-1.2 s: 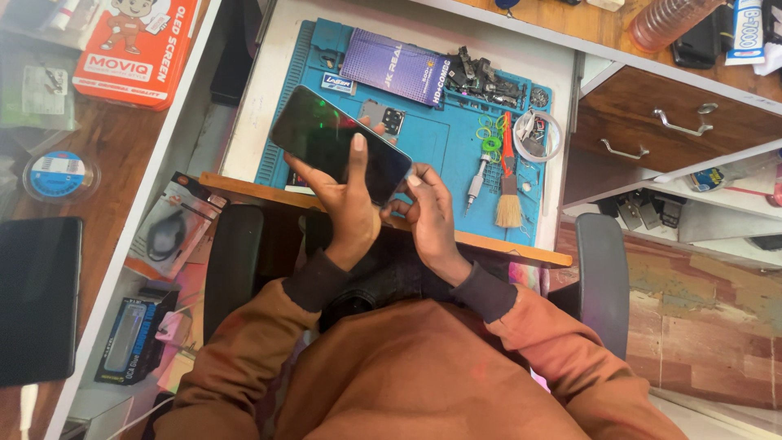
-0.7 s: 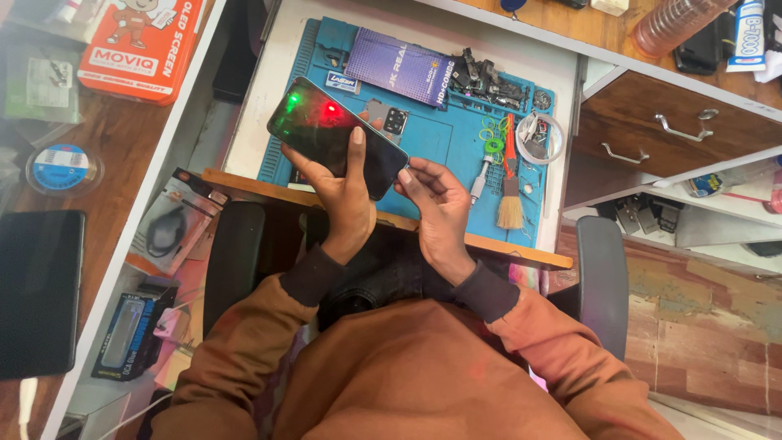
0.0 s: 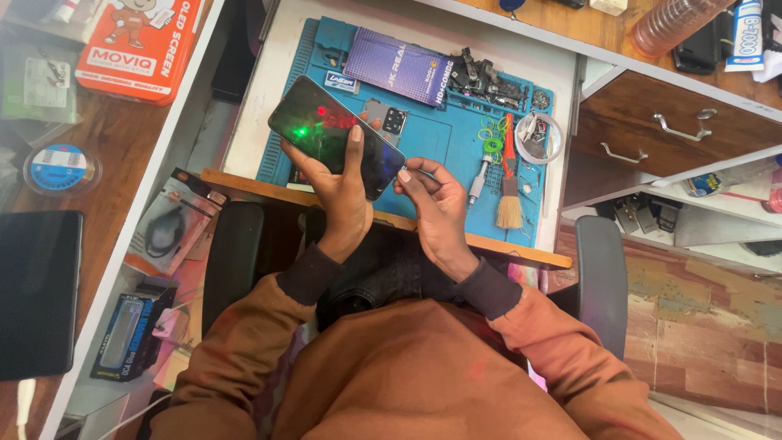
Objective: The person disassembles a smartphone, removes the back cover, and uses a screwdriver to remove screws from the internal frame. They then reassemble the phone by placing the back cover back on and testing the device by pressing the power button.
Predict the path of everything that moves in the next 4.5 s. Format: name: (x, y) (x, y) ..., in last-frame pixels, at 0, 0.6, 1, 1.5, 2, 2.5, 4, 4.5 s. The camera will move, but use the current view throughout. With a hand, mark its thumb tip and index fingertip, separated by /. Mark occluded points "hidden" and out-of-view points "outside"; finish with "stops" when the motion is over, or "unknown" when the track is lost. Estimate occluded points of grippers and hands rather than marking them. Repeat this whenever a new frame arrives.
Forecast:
black-screened smartphone: (336, 137) (332, 135) (327, 132) (305, 123) (331, 131) (361, 157) (346, 146) (344, 148)
small SIM tray: hidden (396, 166) (390, 167) (371, 176) (484, 135) (548, 142) hidden hidden
left hand: (361, 132)/(298, 109) (354, 130)/(293, 106) (348, 125)/(292, 104) (316, 110)/(272, 98) (314, 102)/(338, 107) (340, 125)/(403, 130) (353, 131)/(325, 106) (352, 135)/(321, 108)
right hand: (405, 177)/(405, 164) (408, 175)/(403, 161) (403, 176)/(398, 159) (380, 178)/(386, 167) (490, 135)/(499, 138) (555, 144)/(561, 136) (416, 194)/(411, 189) (415, 198)/(413, 196)

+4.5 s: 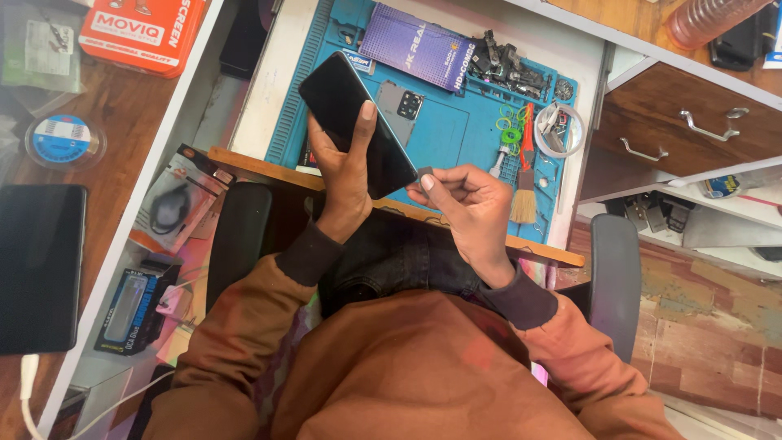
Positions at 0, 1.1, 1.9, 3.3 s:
black-screened smartphone: (358, 125) (367, 129) (370, 131) (381, 141)
left hand: (368, 111)/(336, 81) (399, 125)/(350, 85) (389, 119)/(353, 83) (412, 138)/(350, 91)

